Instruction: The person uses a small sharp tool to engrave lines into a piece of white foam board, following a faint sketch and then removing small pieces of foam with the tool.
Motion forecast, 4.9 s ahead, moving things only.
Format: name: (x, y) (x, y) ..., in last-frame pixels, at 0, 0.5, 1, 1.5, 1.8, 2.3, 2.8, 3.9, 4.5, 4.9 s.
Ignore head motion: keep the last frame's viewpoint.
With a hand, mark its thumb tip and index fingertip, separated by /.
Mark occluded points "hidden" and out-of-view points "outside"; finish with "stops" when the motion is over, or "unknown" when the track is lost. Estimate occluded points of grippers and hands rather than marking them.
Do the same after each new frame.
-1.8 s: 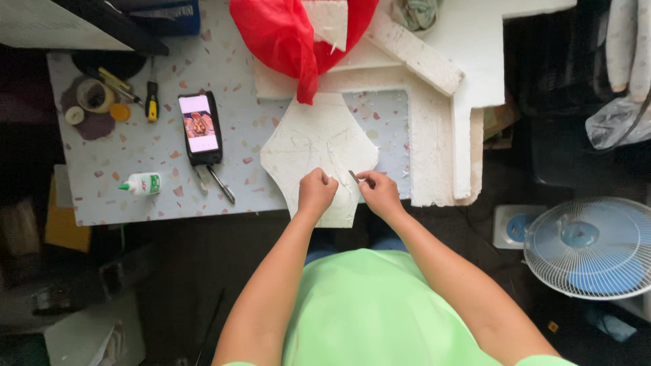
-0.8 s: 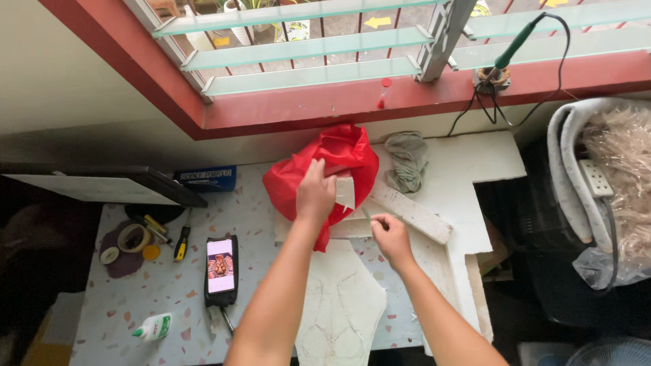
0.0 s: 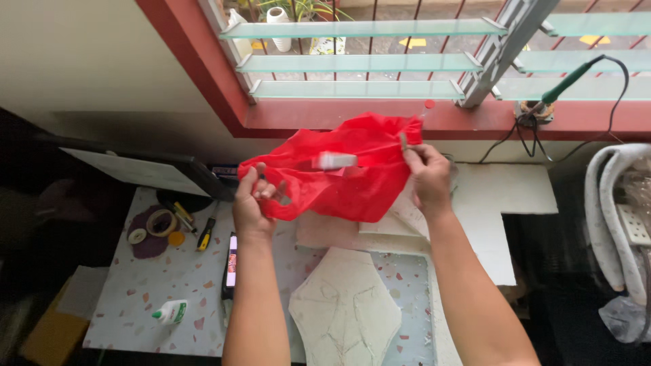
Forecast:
red plastic bag with foam offcuts: (336, 171) (332, 182) (337, 201) (344, 202) (337, 194) (306, 181) (320, 189) (327, 213) (323, 210) (329, 212)
small metal cutter blade: (404, 141) (421, 157) (406, 161) (392, 164) (384, 166) (378, 125) (380, 134) (348, 177) (341, 194) (357, 196)
left hand: (256, 168)/(262, 166) (267, 198)/(262, 191) (279, 204)/(288, 201) (332, 202)/(279, 196) (300, 216)/(293, 200) (246, 184)/(243, 181) (260, 175)/(275, 177) (283, 207)/(258, 214) (326, 237)/(318, 180) (314, 239)/(305, 183)
right hand: (400, 150)/(400, 145) (415, 164)/(417, 162) (396, 197)/(394, 193) (363, 204)/(361, 201) (387, 159)/(386, 157) (378, 126)/(374, 125) (381, 141)/(381, 141) (356, 181)/(352, 178) (341, 198)/(338, 197) (363, 199)/(360, 196)

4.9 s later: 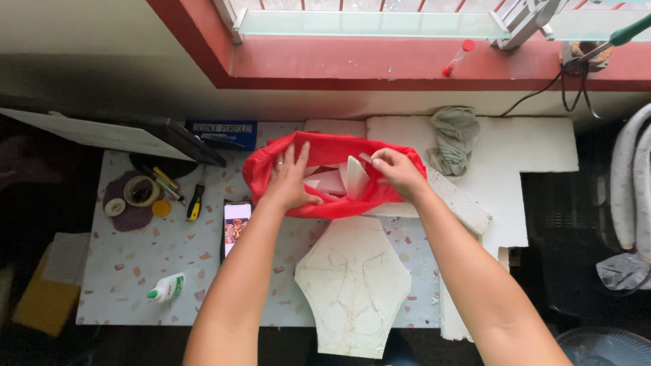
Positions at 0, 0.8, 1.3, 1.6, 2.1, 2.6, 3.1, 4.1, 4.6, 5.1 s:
small metal cutter blade: (366, 158) (375, 143) (403, 197) (418, 279) (403, 301) (402, 307) (394, 307) (386, 285) (384, 313) (382, 308)
left hand: (319, 207)/(306, 143) (334, 200)/(323, 152) (342, 239)/(342, 224) (356, 307)/(357, 295) (377, 321)/(374, 296) (377, 311)/(372, 304) (364, 298)/(364, 297) (365, 288)/(365, 279) (366, 298)/(362, 283) (364, 296)/(363, 282)
right hand: (373, 161)/(370, 158) (383, 146)/(380, 142) (409, 199)/(407, 196) (422, 288)/(422, 282) (406, 312)/(407, 306) (406, 314)/(406, 307) (402, 315)/(401, 308) (393, 292)/(392, 289) (392, 320)/(390, 316) (388, 316)/(386, 311)

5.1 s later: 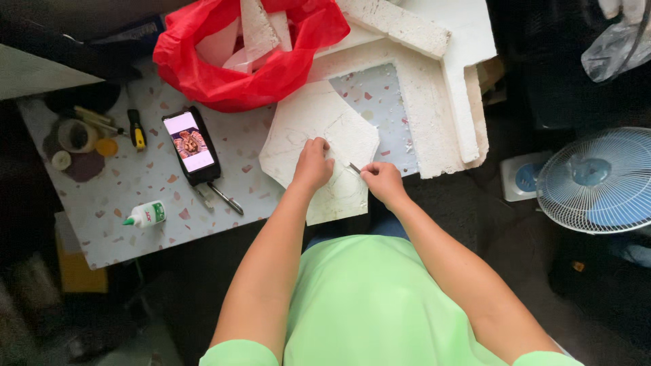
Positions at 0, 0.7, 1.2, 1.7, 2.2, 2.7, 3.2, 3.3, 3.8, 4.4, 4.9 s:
small metal cutter blade: (355, 169) (353, 168) (352, 165) (351, 155) (359, 161) (355, 161) (350, 162) (350, 162) (350, 150) (339, 142) (343, 149)
left hand: (332, 162)/(327, 149) (331, 163)/(326, 150) (332, 165)/(329, 150) (333, 163)/(329, 147) (351, 171)/(331, 151) (339, 163)/(334, 163) (330, 157)/(324, 158) stops
right hand: (362, 173)/(360, 171) (360, 171)/(358, 167) (356, 166)/(354, 166) (361, 160)/(357, 162) (367, 165)/(365, 164) (364, 167)/(360, 167) (358, 166)/(356, 167) (359, 167)/(357, 166) (359, 156)/(356, 153) (349, 144)/(344, 143) (353, 152)/(347, 151)

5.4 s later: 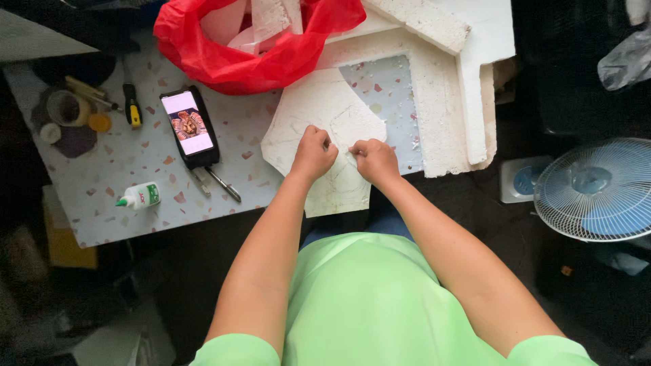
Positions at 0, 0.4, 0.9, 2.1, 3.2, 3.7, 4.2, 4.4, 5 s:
small metal cutter blade: (352, 150) (350, 152) (351, 156) (343, 147) (337, 145) (337, 142) (336, 148) (338, 149) (342, 155)
right hand: (358, 154)/(351, 153) (355, 154)/(350, 151) (358, 162)/(353, 161) (345, 152)/(342, 146) (339, 149)/(337, 144) (341, 147)/(338, 143) (340, 152)/(337, 149) (342, 154)/(340, 151) (347, 162)/(346, 161)

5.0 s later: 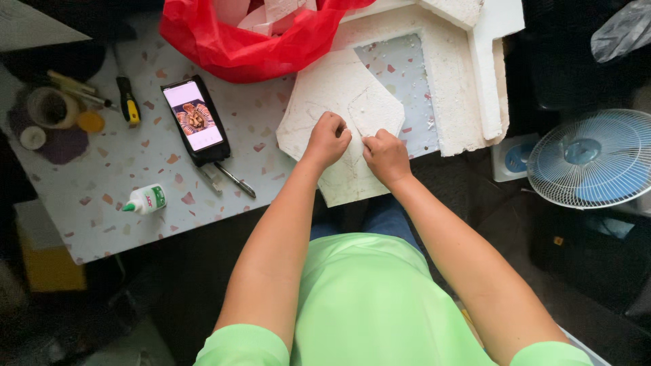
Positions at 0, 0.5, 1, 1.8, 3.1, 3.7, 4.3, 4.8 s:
small metal cutter blade: (362, 138) (366, 137) (374, 135) (377, 127) (380, 116) (383, 114) (382, 117) (387, 114)
small white foam scrap: hidden hidden (361, 127) (367, 126) hidden (361, 122) (277, 22) hidden
left hand: (348, 133)/(343, 134) (349, 133)/(344, 133) (344, 126)/(343, 123) (367, 140)/(366, 117) (352, 114)/(351, 94) (356, 131)/(358, 121) (268, 27)/(270, 12) (363, 138)/(360, 116)
right hand: (367, 146)/(366, 144) (373, 146)/(369, 143) (382, 142)/(379, 138) (386, 135)/(382, 132) (390, 122)/(386, 119) (392, 123)/(388, 119) (392, 124)/(387, 120) (396, 121)/(392, 117)

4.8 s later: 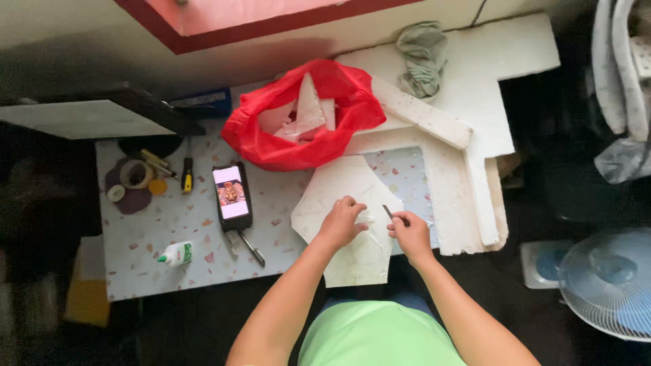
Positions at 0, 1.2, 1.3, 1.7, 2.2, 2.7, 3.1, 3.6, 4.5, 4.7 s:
small metal cutter blade: (388, 211) (390, 215) (392, 215) (410, 222) (394, 219) (426, 233) (392, 223) (379, 225) stops
small white foam scrap: (369, 219) (294, 122) hidden hidden hidden hidden hidden hidden hidden hidden
left hand: (365, 229)/(365, 210) (298, 129)/(290, 114) (292, 125)/(276, 104) (362, 247)/(353, 218) (373, 263)/(372, 232) (331, 260)/(328, 240) (359, 282)/(344, 239) (352, 267)/(343, 236) (349, 274)/(343, 236) (358, 277)/(343, 235)
right hand: (395, 219)/(393, 215) (397, 222)/(395, 218) (399, 222)/(396, 219) (417, 228)/(415, 225) (398, 226)/(395, 224) (413, 234)/(414, 231) (398, 231)/(397, 223) (387, 230)/(382, 224) (386, 233)/(380, 226) (388, 236)/(381, 230)

